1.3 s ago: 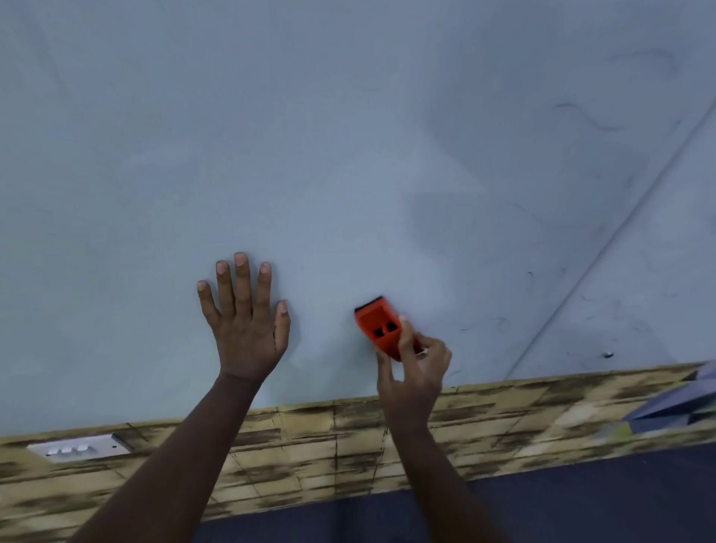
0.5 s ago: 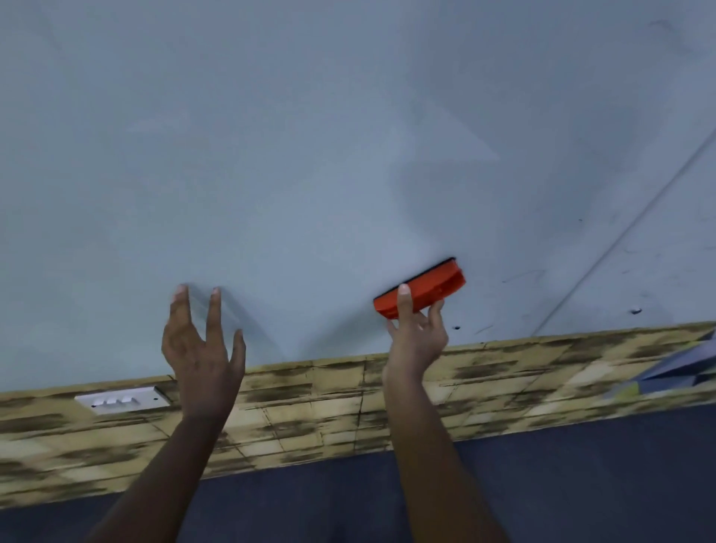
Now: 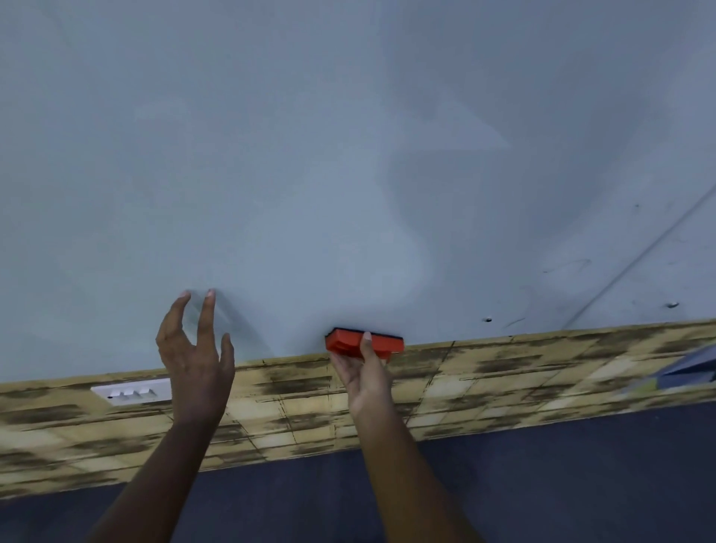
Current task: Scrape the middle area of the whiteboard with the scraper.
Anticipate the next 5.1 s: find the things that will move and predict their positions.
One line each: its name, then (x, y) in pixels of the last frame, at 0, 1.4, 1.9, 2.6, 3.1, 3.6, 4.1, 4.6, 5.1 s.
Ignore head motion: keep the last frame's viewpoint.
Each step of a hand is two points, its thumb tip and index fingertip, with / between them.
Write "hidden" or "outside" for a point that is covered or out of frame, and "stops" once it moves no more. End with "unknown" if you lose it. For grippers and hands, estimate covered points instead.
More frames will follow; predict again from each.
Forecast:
red scraper with black pad: (365, 344) (493, 338) (536, 305) (588, 297) (607, 274) (588, 227) (649, 185) outside (586, 180)
left hand: (218, 334)/(202, 295) (469, 248)/(481, 211) (490, 222)/(510, 176) (490, 232)/(501, 189) (488, 232)/(507, 187) (499, 151)/(521, 94) (498, 159)/(529, 99) (499, 158)/(532, 99) (501, 154)/(533, 92)
right hand: (362, 336)/(355, 347) (489, 336)/(486, 343) (532, 301)/(533, 305) (592, 296)/(580, 297) (611, 265)/(593, 274) (580, 243)/(603, 225) (618, 207)/(636, 196) outside (579, 195)/(625, 143)

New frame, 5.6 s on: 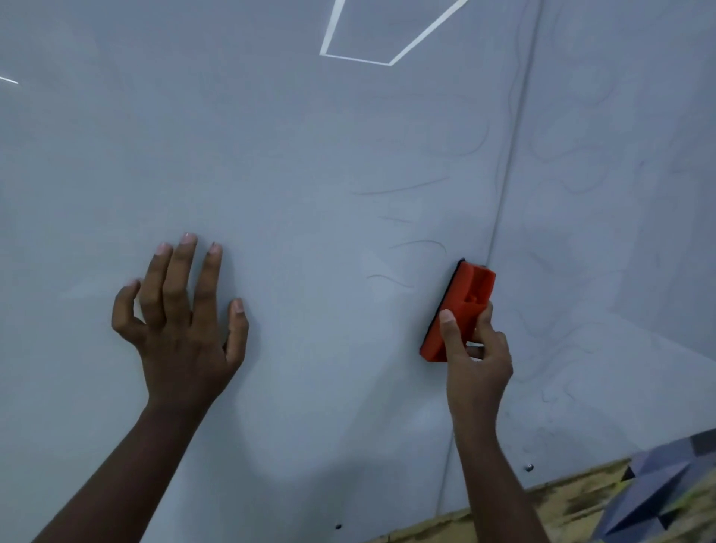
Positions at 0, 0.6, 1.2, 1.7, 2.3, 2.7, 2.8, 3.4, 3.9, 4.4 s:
red scraper with black pad: (459, 311) (402, 279) (318, 286) (478, 210) (300, 186) (493, 155) (472, 133) (342, 71) (489, 180) (340, 53)
left hand: (222, 299)/(195, 250) (224, 300)/(198, 251) (212, 224)/(186, 173) (186, 181)/(157, 113) (189, 181)/(157, 110) (167, 130)/(141, 52) (137, 72)/outside (128, 44)/outside (130, 42)/outside (190, 18)/outside
right hand: (452, 313)/(482, 300) (389, 297)/(424, 262) (306, 311)/(338, 255) (469, 206)/(500, 195) (299, 207)/(339, 152) (483, 141)/(511, 148) (459, 123)/(492, 126) (315, 84)/(365, 39) (471, 178)/(513, 157) (320, 76)/(371, 24)

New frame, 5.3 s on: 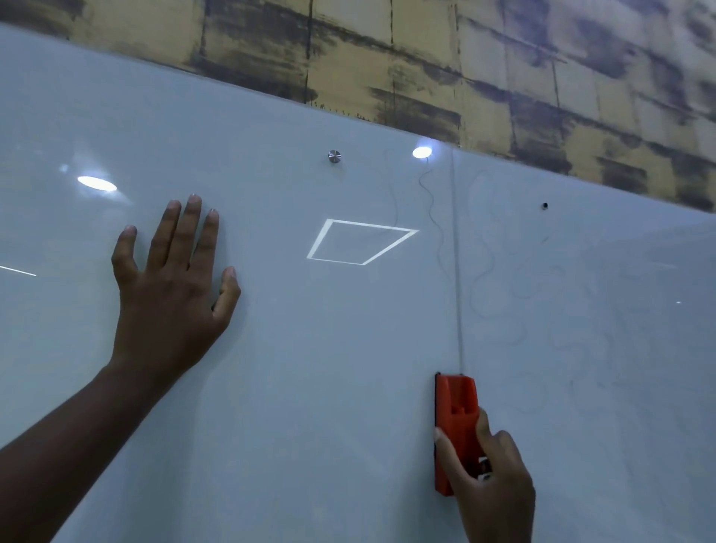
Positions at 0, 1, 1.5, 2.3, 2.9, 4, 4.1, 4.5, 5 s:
red scraper with black pad: (458, 431) (410, 216) (374, 149) (198, 101) (407, 135) (420, 282) (423, 291) (425, 316) (432, 401)
left hand: (219, 268)/(197, 211) (210, 236)/(192, 182) (276, 195)/(263, 151) (278, 202)/(263, 164) (272, 209)/(264, 163) (314, 286)/(297, 234) (315, 301)/(298, 249) (312, 359)/(298, 304) (316, 436)/(302, 376)
right hand: (431, 437)/(461, 403) (400, 210)/(431, 199) (364, 147)/(390, 123) (211, 118)/(193, 55) (406, 148)/(420, 109) (419, 305)/(424, 256) (421, 311)/(424, 262) (421, 339)/(430, 289) (428, 432)/(441, 377)

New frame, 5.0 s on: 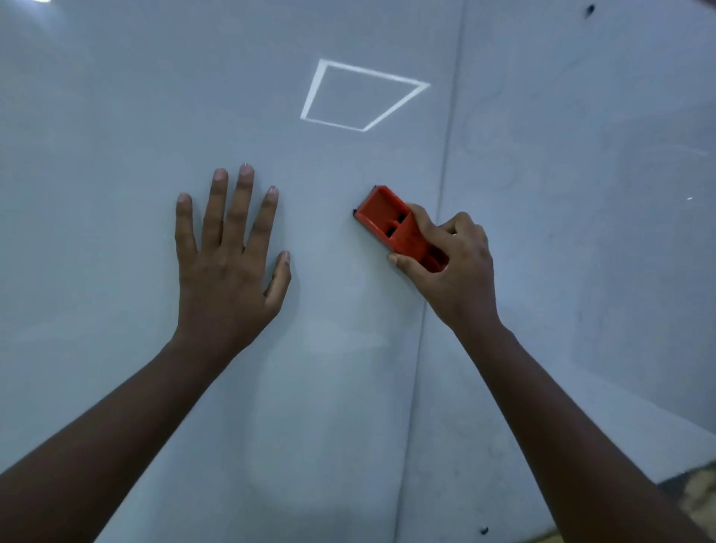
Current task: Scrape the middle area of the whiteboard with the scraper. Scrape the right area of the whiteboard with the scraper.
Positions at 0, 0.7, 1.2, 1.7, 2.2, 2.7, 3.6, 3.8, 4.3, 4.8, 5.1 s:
red scraper with black pad: (402, 230) (373, 382) outside (372, 474) (291, 522) outside outside outside outside outside outside
left hand: (277, 251)/(257, 187) (253, 400)/(242, 353) (248, 486)/(237, 436) outside/(181, 516) outside outside outside outside outside outside outside
right hand: (393, 258)/(415, 206) (368, 405)/(392, 365) outside/(356, 542) (365, 498)/(390, 455) (300, 539)/(303, 499) outside outside outside outside outside outside

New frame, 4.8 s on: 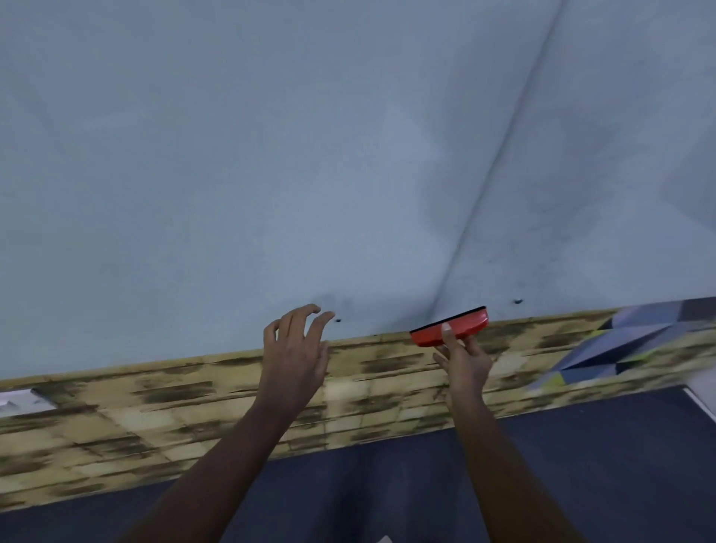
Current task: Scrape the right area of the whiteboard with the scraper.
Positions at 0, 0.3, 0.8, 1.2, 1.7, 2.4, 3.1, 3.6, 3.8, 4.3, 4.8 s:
red scraper with black pad: (450, 327) (531, 324) (515, 297) (527, 289) (523, 294) (459, 312) (479, 318) (498, 284) (513, 280) (471, 289) (581, 211)
left hand: (326, 347)/(332, 317) (417, 333)/(423, 301) (440, 290)/(444, 251) (456, 273)/(465, 230) (453, 268)/(466, 216) (436, 291)/(460, 215) (435, 297)/(460, 216) (437, 281)/(459, 219) (452, 251)/(460, 190) (464, 247)/(461, 178) (446, 255)/(464, 179)
right hand: (453, 330)/(461, 331) (524, 330)/(535, 324) (513, 296)/(520, 298) (519, 291)/(527, 293) (510, 300)/(520, 298) (451, 314)/(458, 322) (478, 318)/(472, 327) (500, 281)/(492, 292) (519, 268)/(509, 281) (466, 308)/(479, 280) (562, 226)/(588, 211)

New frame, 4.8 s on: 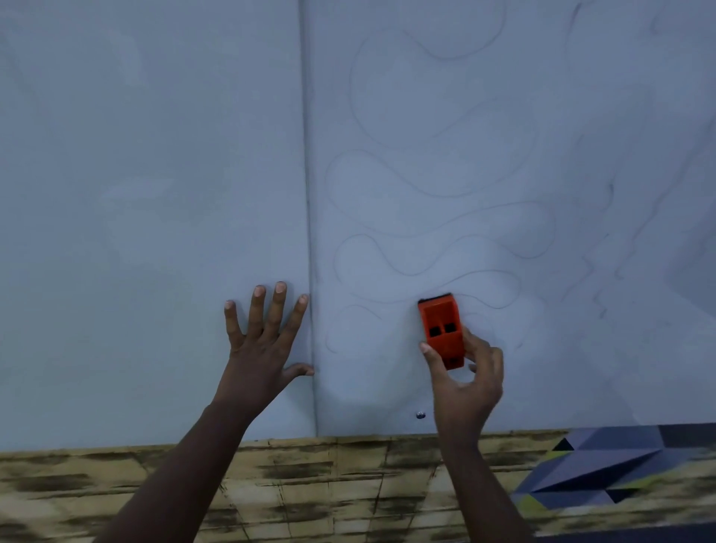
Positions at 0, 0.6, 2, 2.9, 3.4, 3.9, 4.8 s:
red scraper with black pad: (443, 330) (424, 294) (359, 306) (373, 206) (358, 239) (485, 36) outside
left hand: (309, 364)/(297, 292) (294, 299)/(285, 260) (288, 258)/(275, 217) (271, 176)/(242, 106) (272, 162)/(241, 86) outside outside
right hand: (421, 346)/(454, 331) (416, 313)/(449, 283) (357, 315)/(378, 283) (367, 229)/(391, 172) (361, 255)/(364, 206) (467, 59)/outside outside

